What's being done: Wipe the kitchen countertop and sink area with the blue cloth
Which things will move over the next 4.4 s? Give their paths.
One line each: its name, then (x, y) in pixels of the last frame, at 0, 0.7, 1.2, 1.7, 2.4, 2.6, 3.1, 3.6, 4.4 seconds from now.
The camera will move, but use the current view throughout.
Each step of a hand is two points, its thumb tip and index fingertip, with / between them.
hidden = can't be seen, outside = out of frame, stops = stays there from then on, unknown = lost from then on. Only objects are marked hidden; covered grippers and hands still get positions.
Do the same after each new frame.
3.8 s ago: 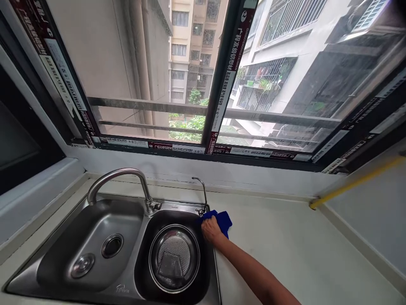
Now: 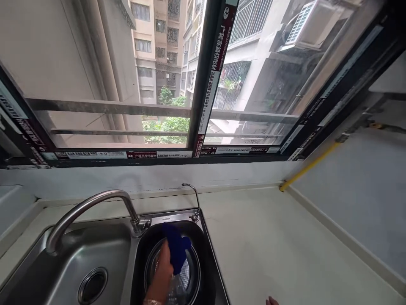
blue cloth: (177, 246) (189, 213) (185, 223) (193, 242) (189, 221) (210, 240) (263, 281) (253, 290) (296, 284)
left hand: (171, 229)/(178, 232) (188, 213)/(186, 209) (190, 222)/(190, 216) (191, 229)/(190, 226) (191, 219)/(188, 215) (210, 228)/(206, 224) (264, 297)/(266, 282) outside/(250, 283) outside/(293, 290)

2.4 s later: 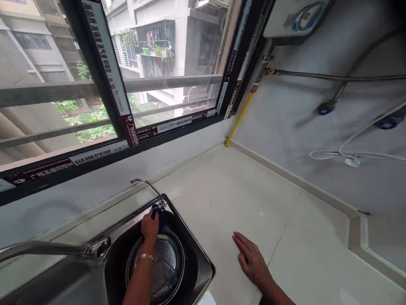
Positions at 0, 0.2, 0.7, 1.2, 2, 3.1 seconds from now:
blue cloth: (157, 216) (181, 222) (227, 232) (223, 240) (248, 216) outside
left hand: (157, 213)/(154, 210) (177, 213)/(174, 210) (230, 244)/(230, 230) (227, 253)/(221, 236) (254, 230)/(247, 221) (307, 229)/(304, 229)
right hand: (242, 252)/(234, 237) (244, 252)/(235, 235) (255, 246)/(246, 235) (290, 290)/(276, 283) outside outside

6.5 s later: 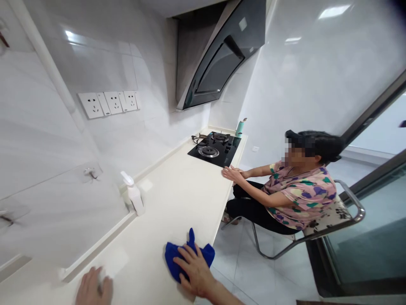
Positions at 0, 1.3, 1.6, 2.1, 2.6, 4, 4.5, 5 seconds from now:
blue cloth: (188, 258) (167, 290) (195, 243) (195, 236) (133, 251) (181, 261) (184, 262) (174, 244)
right hand: (181, 279)/(174, 260) outside/(151, 304) (189, 256)/(182, 245) (182, 237)/(183, 225) (117, 269)/(120, 248) (192, 255)/(188, 244) (180, 263)/(184, 253) (171, 235)/(169, 229)

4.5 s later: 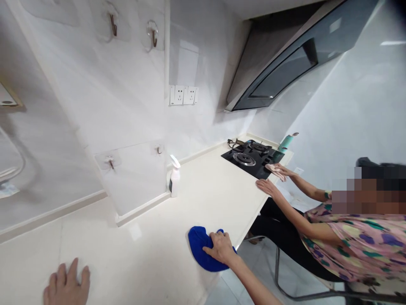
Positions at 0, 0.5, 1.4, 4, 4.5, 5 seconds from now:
blue cloth: (208, 247) (207, 227) (193, 222) (185, 175) (215, 174) (209, 189)
right hand: (204, 246)/(209, 241) (207, 218)/(204, 213) (204, 201)/(205, 200) (178, 177)/(171, 175) (203, 168)/(204, 165) (195, 190)/(193, 183)

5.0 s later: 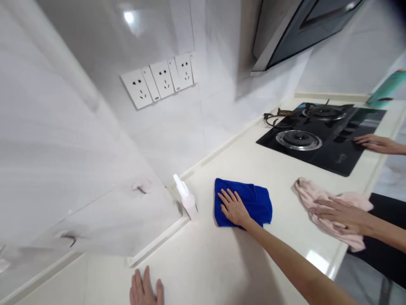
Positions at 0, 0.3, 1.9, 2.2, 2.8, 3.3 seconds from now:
blue cloth: (243, 203) (242, 270) (103, 299) (110, 264) (113, 292) outside
left hand: (156, 283)/(146, 269) (154, 287)/(147, 272) (115, 281)/(111, 267) (121, 247)/(119, 236) (125, 276)/(122, 261) outside/(168, 286)
right hand: (222, 206)/(218, 194) (215, 271)/(207, 249) unknown

